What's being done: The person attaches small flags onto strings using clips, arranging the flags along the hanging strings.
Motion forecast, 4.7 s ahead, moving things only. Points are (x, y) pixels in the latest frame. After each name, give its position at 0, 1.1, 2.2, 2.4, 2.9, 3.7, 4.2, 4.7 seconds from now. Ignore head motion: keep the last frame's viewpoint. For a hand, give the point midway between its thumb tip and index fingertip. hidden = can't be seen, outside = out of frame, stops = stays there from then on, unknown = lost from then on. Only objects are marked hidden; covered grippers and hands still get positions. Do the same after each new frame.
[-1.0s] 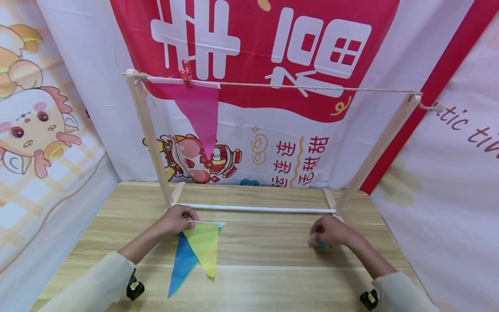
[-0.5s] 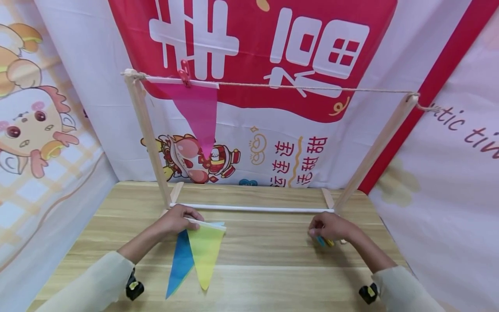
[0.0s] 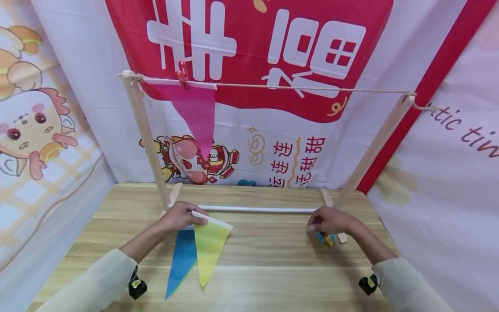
yellow triangular flag: (209, 243) (229, 217) (238, 193) (240, 188) (242, 179) (240, 156) (241, 140) (238, 131)
light blue clothespin: (320, 237) (304, 213) (297, 189) (298, 186) (297, 183) (293, 168) (288, 162) (287, 150)
left hand: (205, 219) (217, 198) (221, 176) (222, 170) (222, 161) (219, 135) (219, 119) (219, 106)
right hand: (306, 229) (291, 205) (284, 180) (284, 177) (282, 174) (279, 160) (274, 153) (273, 141)

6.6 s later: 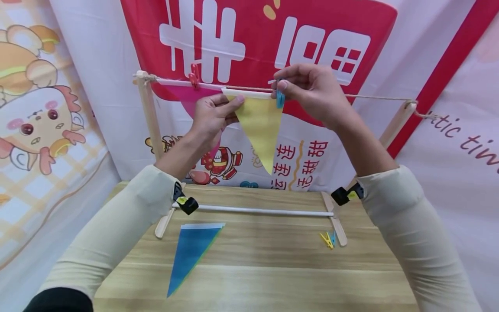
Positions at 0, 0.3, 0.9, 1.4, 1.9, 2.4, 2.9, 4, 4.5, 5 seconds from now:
light blue clothespin: (280, 98) (276, 91) (270, 81) (259, 77) (256, 85) stops
left hand: (239, 95) (238, 94) (238, 93) (237, 93) (237, 92) (236, 91) (238, 92) (235, 101) (234, 108) (234, 115)
right hand: (271, 84) (268, 75) (263, 61) (253, 57) (249, 67) (247, 70) (249, 73) (263, 69) (277, 67) (278, 81)

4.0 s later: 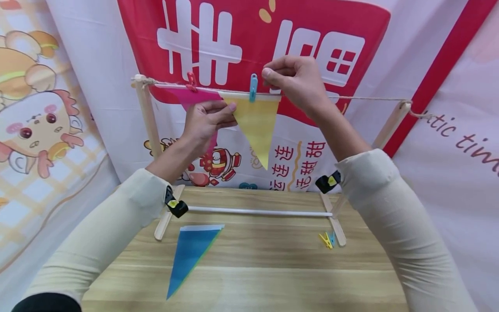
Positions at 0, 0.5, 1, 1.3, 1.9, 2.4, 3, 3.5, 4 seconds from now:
left hand: (231, 103) (231, 109) (231, 117) (229, 119) (229, 125) (229, 128) (227, 134) (224, 139) (223, 144)
right hand: (259, 71) (272, 69) (273, 83) (273, 88) (273, 106) (277, 118) (281, 128) (282, 137) (287, 147)

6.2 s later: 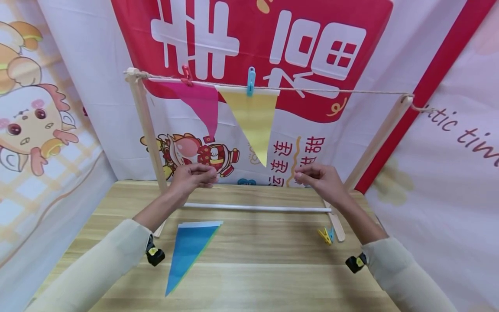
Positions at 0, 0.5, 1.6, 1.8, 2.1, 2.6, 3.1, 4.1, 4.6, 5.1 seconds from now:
left hand: (211, 170) (208, 176) (205, 187) (204, 189) (203, 192) (205, 198) (204, 202) (198, 220) stops
right hand: (292, 174) (293, 180) (298, 193) (300, 195) (303, 200) (306, 208) (310, 216) (314, 232) stops

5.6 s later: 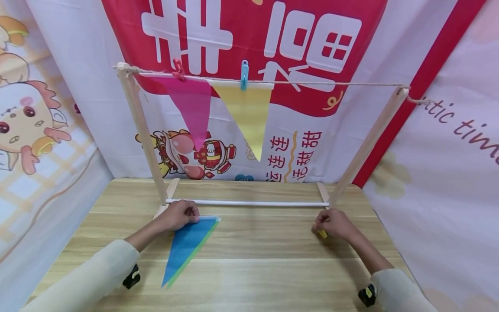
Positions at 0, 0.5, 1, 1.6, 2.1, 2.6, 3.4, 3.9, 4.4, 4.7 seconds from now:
blue triangular flag: (185, 242) (190, 233) (200, 223) (203, 217) (209, 210) (218, 197) (225, 188) (232, 183) (235, 176) (239, 170)
yellow clothespin: (322, 233) (319, 228) (313, 222) (310, 226) (312, 224) (313, 208) (313, 183) (309, 175) (310, 169) (309, 166)
left hand: (196, 217) (196, 208) (201, 203) (206, 198) (208, 194) (215, 185) (221, 177) (227, 171) (230, 161) (232, 154)
right hand: (311, 226) (311, 219) (307, 215) (302, 217) (304, 216) (306, 202) (304, 177) (301, 170) (302, 164) (301, 162)

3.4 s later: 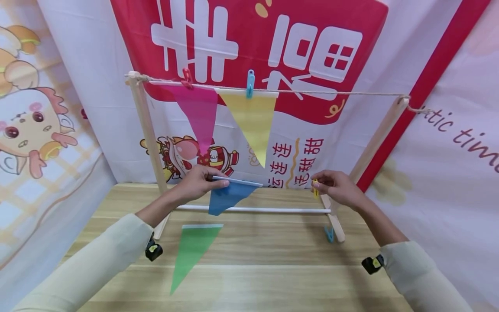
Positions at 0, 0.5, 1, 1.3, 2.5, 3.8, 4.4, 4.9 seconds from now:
blue triangular flag: (229, 192) (237, 187) (240, 180) (243, 174) (250, 150) (265, 127) (273, 121) (281, 122)
yellow clothespin: (316, 188) (312, 180) (313, 174) (312, 172) (311, 155) (316, 123) (322, 113) (318, 100)
left hand: (225, 182) (232, 176) (235, 166) (237, 159) (242, 135) (260, 107) (265, 104) (276, 106)
right hand: (307, 183) (304, 175) (304, 170) (304, 167) (301, 150) (306, 115) (312, 105) (310, 90)

